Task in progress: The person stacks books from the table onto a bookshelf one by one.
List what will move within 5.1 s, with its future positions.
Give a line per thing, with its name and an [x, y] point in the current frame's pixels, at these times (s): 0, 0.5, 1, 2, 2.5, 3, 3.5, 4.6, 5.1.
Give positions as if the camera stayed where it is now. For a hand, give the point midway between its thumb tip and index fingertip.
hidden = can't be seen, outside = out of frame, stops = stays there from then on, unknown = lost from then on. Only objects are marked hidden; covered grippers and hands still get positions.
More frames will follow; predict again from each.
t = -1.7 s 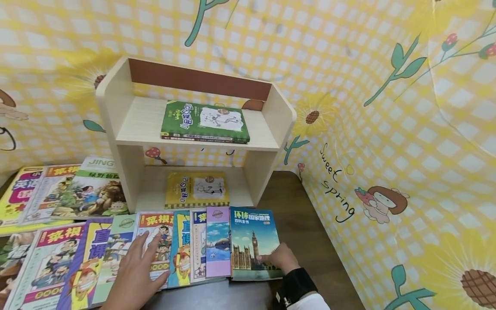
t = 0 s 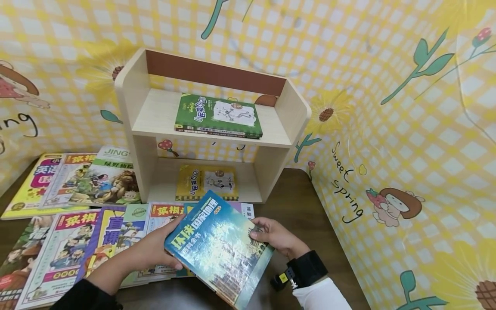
blue Big Ben book: [220, 248] [219, 245] [212, 221] [206, 205] [205, 202] [206, 200] [207, 192] [209, 181] [208, 179]
left hand: [178, 234] [177, 236] [173, 223] [169, 213] [173, 208] [178, 206] [180, 200] [182, 191] [182, 188]
right hand: [240, 230] [239, 219] [244, 205] [232, 214] [230, 210] [228, 208] [227, 203] [227, 193] [227, 190]

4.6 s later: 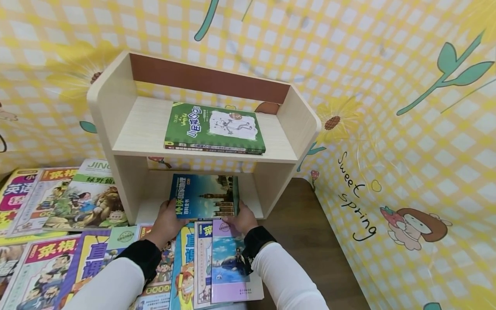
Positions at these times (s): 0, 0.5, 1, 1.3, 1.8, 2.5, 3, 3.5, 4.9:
blue Big Ben book: [205, 195] [203, 192] [205, 196] [205, 217] stops
lilac book with whale cover: [233, 260] [233, 260] [233, 260] [233, 260] [233, 260] [235, 258] [235, 258] [245, 261] [213, 285]
left hand: [175, 207] [175, 205] [170, 200] [160, 213] [155, 255] [161, 271] [164, 271] [161, 270] [172, 271]
right hand: [225, 207] [225, 204] [238, 215] [253, 231] [253, 251] [236, 261] [236, 264] [250, 261] [218, 264]

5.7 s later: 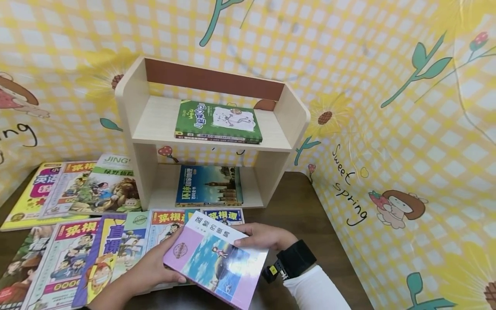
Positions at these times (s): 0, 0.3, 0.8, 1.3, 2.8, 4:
lilac book with whale cover: [217, 257] [211, 247] [206, 221] [205, 205] [217, 139] [220, 120]
left hand: [180, 246] [174, 242] [167, 226] [162, 214] [183, 141] [185, 120]
right hand: [222, 233] [230, 217] [244, 206] [240, 210] [247, 148] [245, 128]

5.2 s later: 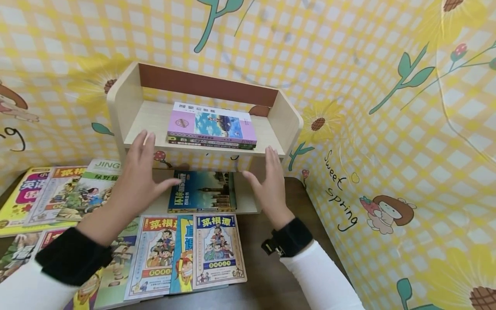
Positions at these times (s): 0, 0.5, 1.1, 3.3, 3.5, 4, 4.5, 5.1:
cream book with navy title panel: [219, 249] [219, 249] [219, 249] hidden [228, 251] [243, 252] [228, 255] [214, 258]

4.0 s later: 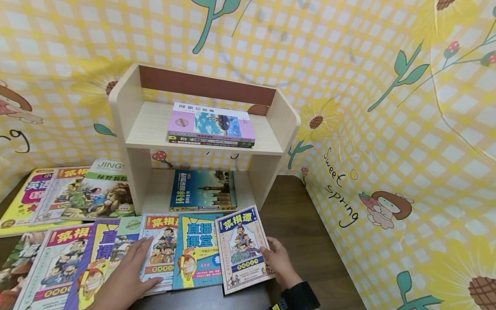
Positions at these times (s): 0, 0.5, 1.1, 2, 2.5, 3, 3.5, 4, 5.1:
cream book with navy title panel: [243, 249] [229, 251] [214, 254] [207, 236] [203, 218] [190, 207] [186, 212] [197, 210] [201, 198]
left hand: [154, 257] [169, 245] [176, 239] [167, 230] [160, 223] [151, 216] [153, 218] [170, 213] [173, 209]
right hand: [254, 241] [242, 235] [228, 230] [233, 208] [244, 196] [222, 213] [211, 216] [212, 217] [221, 210]

